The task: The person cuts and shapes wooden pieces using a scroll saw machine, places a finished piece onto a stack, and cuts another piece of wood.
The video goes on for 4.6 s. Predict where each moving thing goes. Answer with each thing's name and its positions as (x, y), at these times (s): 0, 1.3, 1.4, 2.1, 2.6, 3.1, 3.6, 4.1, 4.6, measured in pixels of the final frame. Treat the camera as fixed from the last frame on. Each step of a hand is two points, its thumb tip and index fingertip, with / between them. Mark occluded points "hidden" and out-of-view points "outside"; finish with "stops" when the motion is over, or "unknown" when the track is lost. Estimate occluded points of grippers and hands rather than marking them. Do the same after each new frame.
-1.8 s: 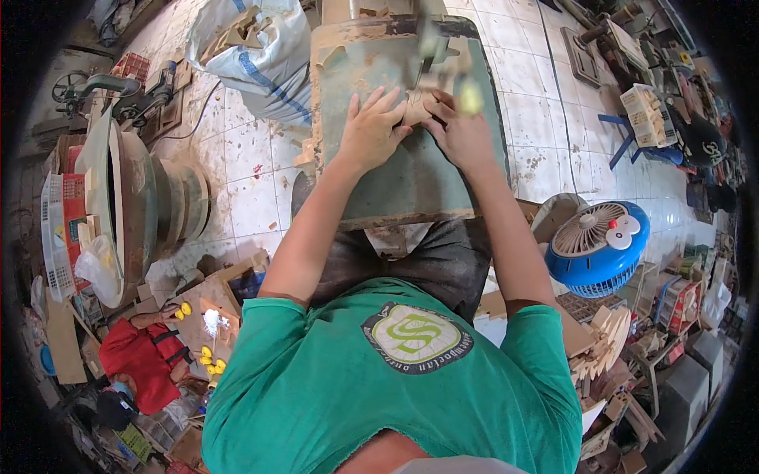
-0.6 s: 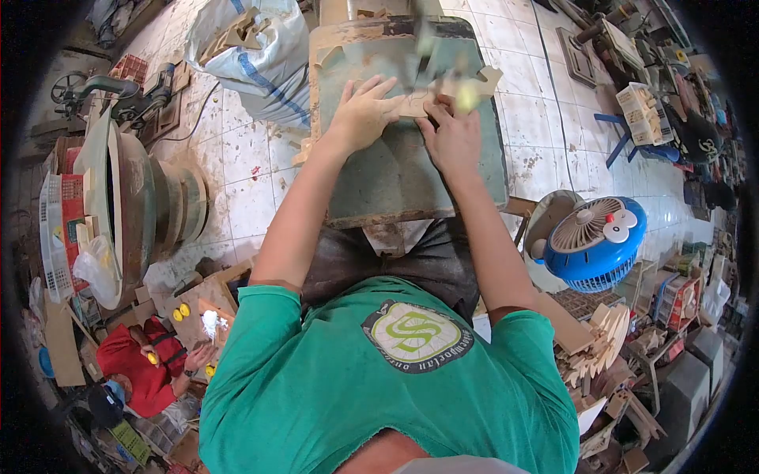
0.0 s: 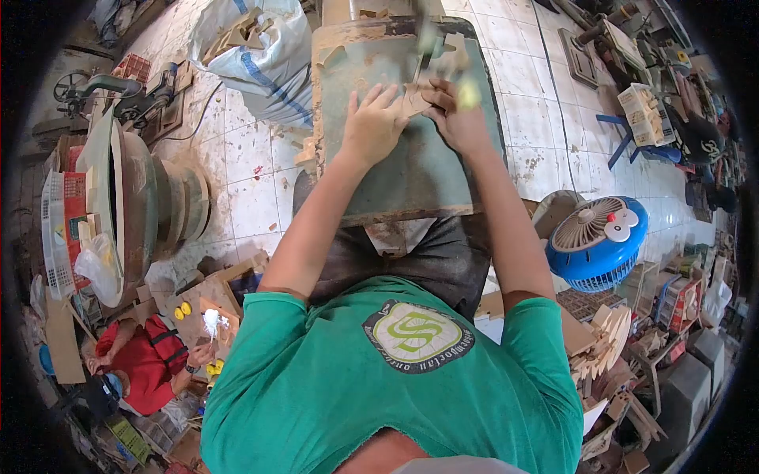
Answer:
flat light wooden cutout piece: (416, 101) (417, 98) (419, 99) (433, 110) (426, 122) (425, 123) (433, 122) (429, 122) (424, 119)
left hand: (403, 120)/(402, 98) (402, 115)/(404, 94) (400, 114)/(406, 94) (403, 112)/(390, 82) (421, 130)/(403, 82) (417, 135)/(405, 81) (430, 132)/(395, 79) (423, 131)/(400, 76) (418, 131)/(409, 76)
right hand: (426, 110)/(427, 95) (432, 110)/(425, 87) (434, 111)/(424, 87) (441, 140)/(433, 96) (428, 147)/(433, 110) (424, 140)/(431, 109) (430, 133)/(432, 102) (432, 135)/(433, 105) (422, 142)/(432, 105)

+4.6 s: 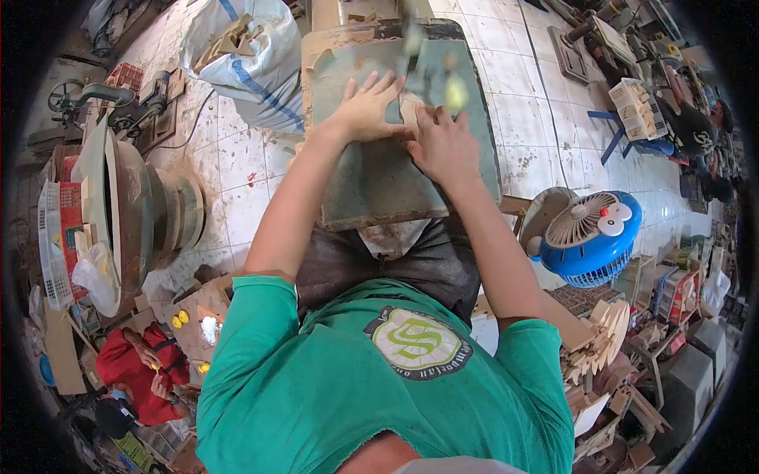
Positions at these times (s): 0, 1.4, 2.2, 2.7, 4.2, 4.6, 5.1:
left hand: (408, 133)/(399, 79) (390, 133)/(404, 99) (386, 125)/(403, 95) (389, 124)/(401, 95) (400, 125)/(387, 91) stops
right hand: (413, 144)/(421, 107) (398, 154)/(418, 124) (396, 145)/(411, 120) (398, 142)/(413, 115) (416, 128)/(416, 99) (414, 124)/(412, 96) (413, 122)/(415, 96)

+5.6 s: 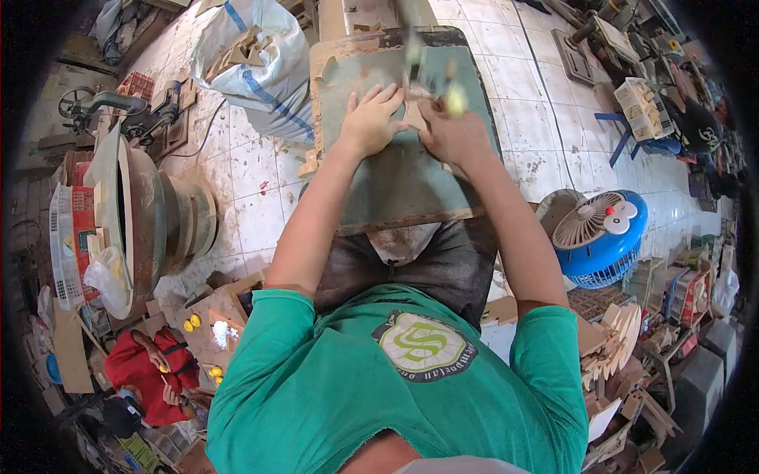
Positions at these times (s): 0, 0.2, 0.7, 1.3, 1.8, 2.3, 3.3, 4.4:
flat light wooden cutout piece: (416, 116) (415, 119) (412, 127) (412, 123) (416, 130) (412, 131) (398, 127) (396, 121)
left hand: (402, 126)/(400, 93) (401, 126)/(403, 92) (403, 158)/(393, 131) (421, 182)/(408, 135) (404, 170)/(405, 137) (387, 163)/(397, 134) (368, 149)/(385, 122) (363, 138)/(383, 110)
right hand: (424, 133)/(428, 109) (421, 136)/(428, 113) (415, 134)/(429, 115) (417, 128)/(428, 121) (428, 132)/(431, 115) (436, 141)/(426, 115) (417, 152)/(421, 127) (411, 144)/(418, 127)

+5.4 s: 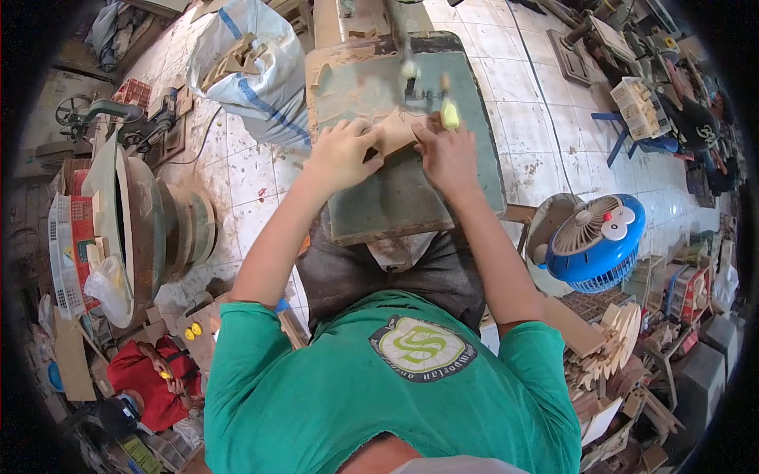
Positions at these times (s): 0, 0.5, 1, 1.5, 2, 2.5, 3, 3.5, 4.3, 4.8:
left hand: (376, 160)/(378, 134) (375, 158)/(381, 144) (382, 167)/(388, 133) (395, 172)/(388, 113) (395, 173)/(385, 111) unknown
right hand: (424, 148)/(418, 129) (400, 160)/(419, 126) (403, 160)/(415, 119) (413, 161)/(414, 125) (411, 157)/(413, 130) (412, 154)/(412, 127) (413, 150)/(412, 123) (414, 146)/(411, 119) (401, 169)/(422, 129) (415, 164)/(416, 118)

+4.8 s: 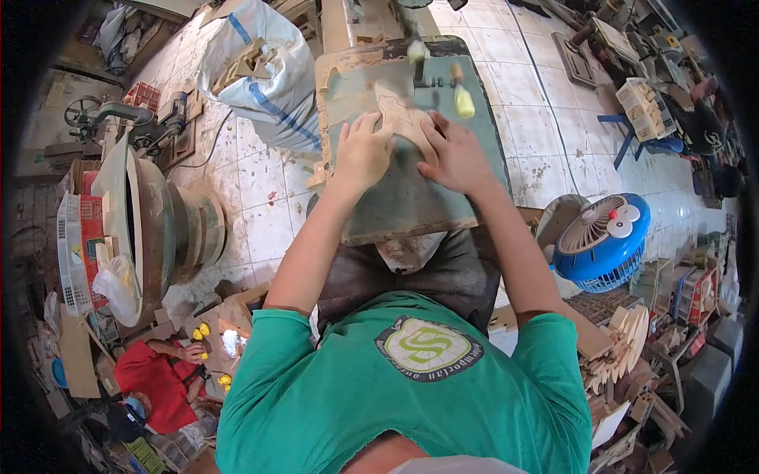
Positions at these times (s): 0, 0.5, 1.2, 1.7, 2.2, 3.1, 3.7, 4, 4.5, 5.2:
left hand: (391, 142)/(394, 117) (390, 139)/(396, 122) (392, 138)/(396, 125) (389, 131)/(399, 116) (397, 129)/(394, 108) (422, 157)/(398, 106) (408, 155)/(407, 103) (402, 152)/(410, 102) (405, 151)/(401, 130) (402, 143)/(402, 124)
right hand: (424, 166)/(424, 121) (438, 157)/(424, 116) (442, 146)/(418, 109) (433, 150)/(427, 112) (423, 155)/(433, 116) (420, 172)/(429, 125) (442, 161)/(427, 129) (437, 157)/(428, 130) (430, 155)/(426, 125) (426, 157)/(428, 129)

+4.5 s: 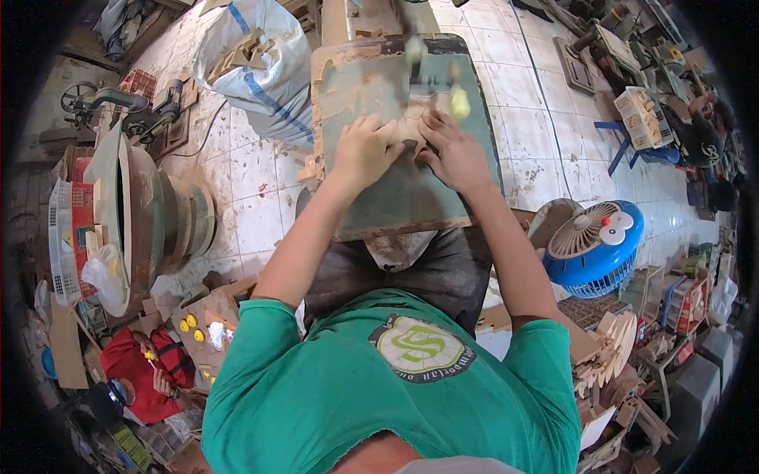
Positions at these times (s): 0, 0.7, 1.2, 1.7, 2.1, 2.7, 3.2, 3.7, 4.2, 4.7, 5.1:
left hand: (398, 147)/(395, 126) (395, 139)/(396, 120) (394, 132)/(396, 114) (392, 126)/(396, 110) (392, 123)/(397, 107) (394, 118)/(399, 103) (397, 131)/(394, 99) (404, 138)/(399, 99) (400, 134)/(407, 99) (394, 129)/(417, 103) (406, 142)/(387, 107)
right hand: (423, 152)/(420, 122) (418, 155)/(422, 126) (412, 151)/(420, 122) (408, 148)/(420, 121) (404, 146)/(418, 122) (402, 143)/(418, 124) (434, 137)/(423, 115) (436, 136)/(425, 121) (427, 142)/(422, 125) (431, 158)/(426, 126) (416, 167)/(420, 134)

